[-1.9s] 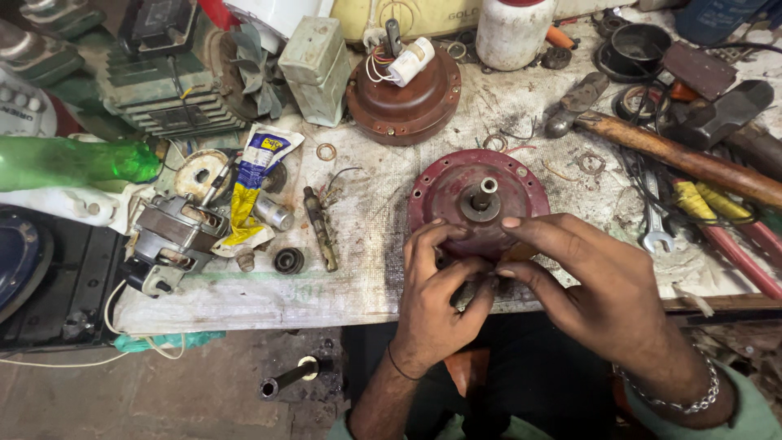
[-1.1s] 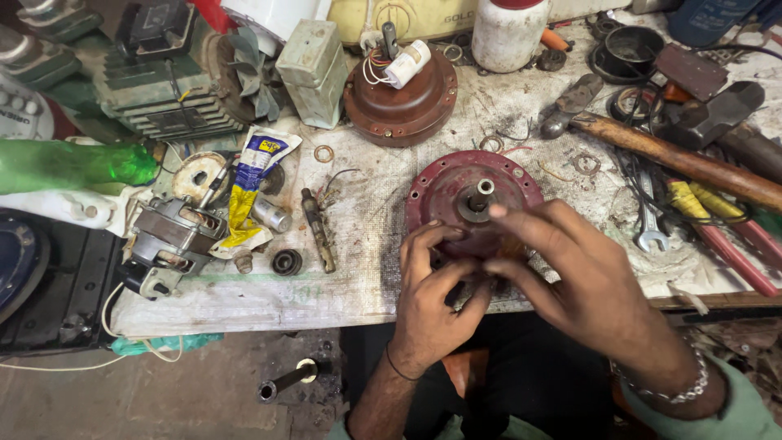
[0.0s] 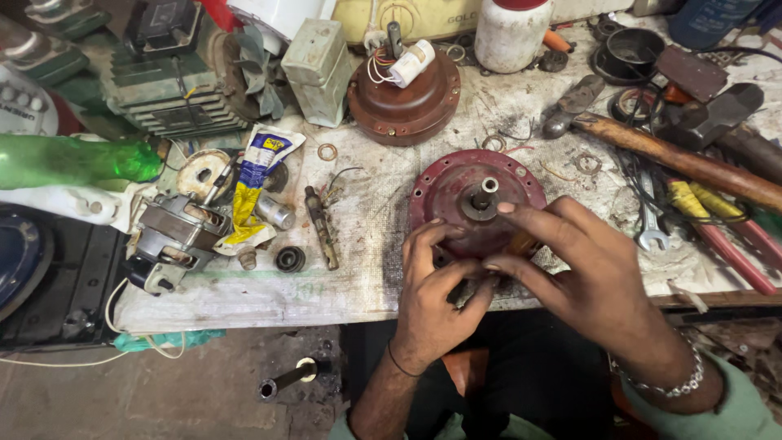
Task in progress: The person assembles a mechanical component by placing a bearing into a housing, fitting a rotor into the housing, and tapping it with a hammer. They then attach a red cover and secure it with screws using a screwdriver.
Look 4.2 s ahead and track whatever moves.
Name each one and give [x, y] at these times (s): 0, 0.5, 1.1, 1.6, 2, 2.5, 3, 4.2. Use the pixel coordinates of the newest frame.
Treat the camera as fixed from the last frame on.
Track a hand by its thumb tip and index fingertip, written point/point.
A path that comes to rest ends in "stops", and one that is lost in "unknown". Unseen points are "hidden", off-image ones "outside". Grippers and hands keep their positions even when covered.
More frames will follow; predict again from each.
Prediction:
small amber-handled screwdriver: [519, 244] [516, 253] [526, 243] [525, 243] [514, 258] [577, 247] [512, 265] [627, 209]
left hand: [490, 285]/[481, 274] [492, 288]/[484, 269] [494, 286]/[485, 270] [493, 286]/[487, 268] [492, 289]/[486, 271] [353, 213]/[347, 197] [325, 199]/[322, 196] [451, 265]/[471, 248]
right hand: [502, 266]/[503, 196] [509, 271]/[502, 215] [507, 266]/[506, 203] [508, 266]/[506, 202] [508, 270]/[495, 224] [563, 253]/[546, 193] [493, 283]/[511, 260] [576, 219]/[616, 195]

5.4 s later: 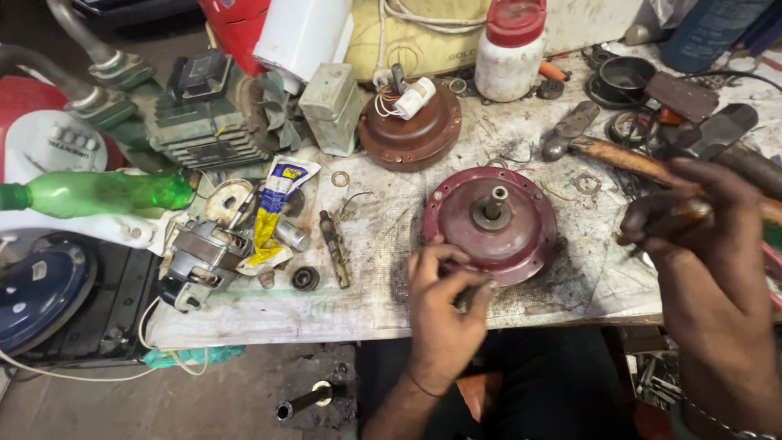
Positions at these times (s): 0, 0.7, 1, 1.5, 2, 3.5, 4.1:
small amber-handled screwdriver: [672, 222] [582, 245] [570, 252] [552, 262] [540, 261] [542, 263] [549, 264]
left hand: [491, 291]/[487, 283] [516, 297]/[515, 278] [518, 296]/[514, 276] [520, 296]/[518, 278] [521, 294]/[509, 280] [529, 293]/[515, 279] [534, 291]/[523, 276]
right hand: [643, 243]/[677, 174] [569, 265]/[595, 211] [558, 270]/[575, 217] [545, 279]/[544, 230] [529, 283]/[527, 227] [542, 278]/[535, 234] [551, 285]/[547, 237]

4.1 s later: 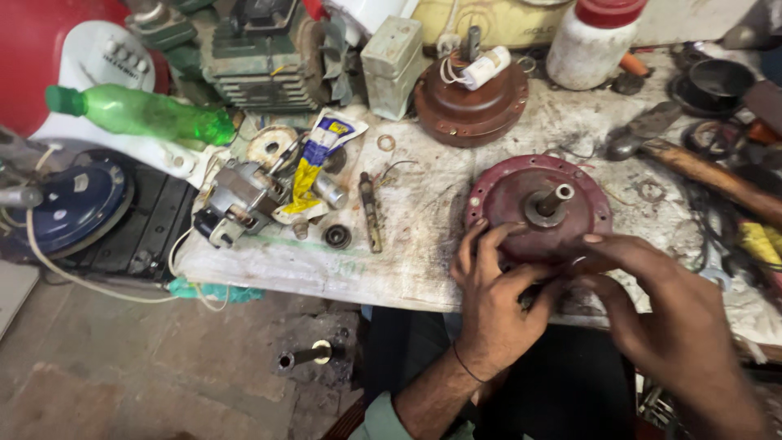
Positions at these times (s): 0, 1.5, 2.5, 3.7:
small amber-handled screwdriver: [586, 265] [593, 274] [654, 234] [654, 234]
left hand: [560, 290]/[552, 273] [548, 296]/[533, 283] [531, 291]/[513, 275] [526, 291]/[509, 276]
right hand: [583, 287]/[592, 238] [585, 278]/[597, 247] [762, 236]/[774, 220] outside

